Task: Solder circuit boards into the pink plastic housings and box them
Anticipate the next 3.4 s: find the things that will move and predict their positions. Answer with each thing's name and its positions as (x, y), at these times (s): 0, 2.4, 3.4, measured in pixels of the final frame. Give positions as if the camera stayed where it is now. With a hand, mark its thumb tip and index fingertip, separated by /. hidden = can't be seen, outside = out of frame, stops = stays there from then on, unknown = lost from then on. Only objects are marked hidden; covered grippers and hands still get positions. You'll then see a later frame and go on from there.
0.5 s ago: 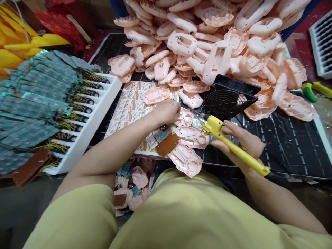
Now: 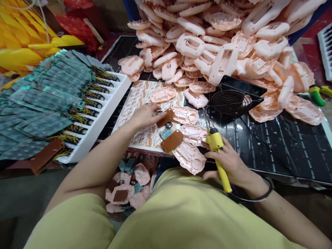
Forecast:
yellow soldering gun: (218, 151) hidden (183, 155)
bunch of pink housings with boards: (186, 140) (169, 135) (127, 202)
brown wired circuit board: (165, 118) (152, 153) hidden
left hand: (165, 112)/(161, 109) (168, 145)/(173, 132) (138, 211)/(142, 195)

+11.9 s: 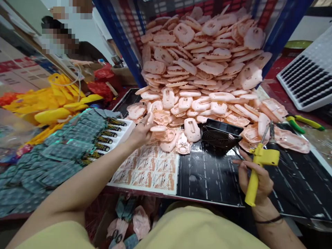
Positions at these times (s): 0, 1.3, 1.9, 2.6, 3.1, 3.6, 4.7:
yellow soldering gun: (259, 165) (201, 164) (209, 166) (228, 179) (213, 179) (206, 177) (205, 178)
pink plastic housing: hidden (194, 167) (196, 165) (206, 186) (193, 188) (187, 188) (188, 186)
pink plastic housing: hidden (182, 143) (182, 143) (184, 141) (174, 139) (170, 137) (171, 148)
left hand: (151, 130)/(156, 127) (177, 165)/(176, 163) (168, 180)/(174, 170) (180, 150)/(181, 152) (182, 149)/(179, 144) (174, 142)/(177, 133) (180, 171)/(182, 155)
right hand: (237, 167)/(242, 166) (192, 180)/(189, 170) (202, 182)/(200, 172) (219, 200)/(216, 189) (206, 201)/(201, 188) (201, 200)/(196, 186) (202, 195)/(194, 186)

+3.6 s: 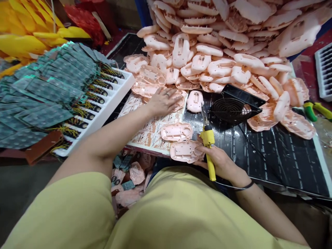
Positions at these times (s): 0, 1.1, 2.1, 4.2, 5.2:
yellow soldering gun: (209, 144) (207, 145) (214, 146) (248, 181) (235, 170)
pink plastic housing: (174, 100) (175, 110) stops
left hand: (178, 108)/(182, 99) (180, 137)/(185, 122) (85, 74)/(78, 77) (184, 146)/(181, 147) (183, 145)/(180, 147)
right hand: (198, 162)/(197, 150) (200, 159)/(195, 150) (202, 153)/(200, 150) (238, 184)/(247, 168) (228, 172)/(236, 162)

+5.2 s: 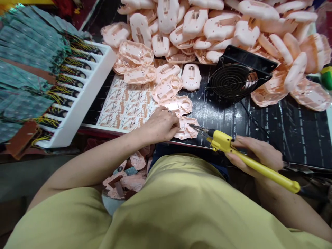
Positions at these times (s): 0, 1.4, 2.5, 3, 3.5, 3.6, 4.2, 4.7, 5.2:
yellow soldering gun: (233, 149) hidden (200, 109) (230, 119) (250, 133) (239, 133) (234, 132) (237, 128) (239, 128)
pink plastic housing: (178, 105) (178, 105) (180, 109) (192, 111) stops

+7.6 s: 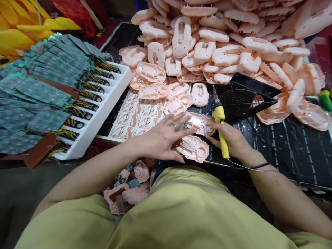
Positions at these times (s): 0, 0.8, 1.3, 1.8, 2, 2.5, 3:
yellow soldering gun: (221, 124) (230, 135) (226, 144) (233, 140) (233, 140) (225, 142) (249, 124)
pink plastic housing: (192, 147) (183, 134) (113, 177) hidden hidden hidden hidden
pink plastic housing: (200, 124) (174, 135) (110, 174) hidden hidden hidden hidden
pink plastic housing: (178, 104) (178, 104) (178, 104) (178, 104) (178, 104) (174, 137) (171, 126)
pink plastic housing: (199, 95) (199, 95) (199, 95) (199, 95) (199, 95) (203, 137) (211, 134)
left hand: (182, 155)/(192, 131) (165, 144)/(171, 132) (111, 183)/(108, 178) (143, 178)/(142, 176) (176, 132)/(181, 128) (192, 155)/(203, 141) (175, 135)/(174, 123)
right hand: (209, 137)/(209, 128) (213, 148)/(219, 139) (210, 152)/(212, 147) (215, 148)/(213, 142) (215, 149)/(213, 144) (209, 160)/(210, 149) (224, 136)/(224, 128)

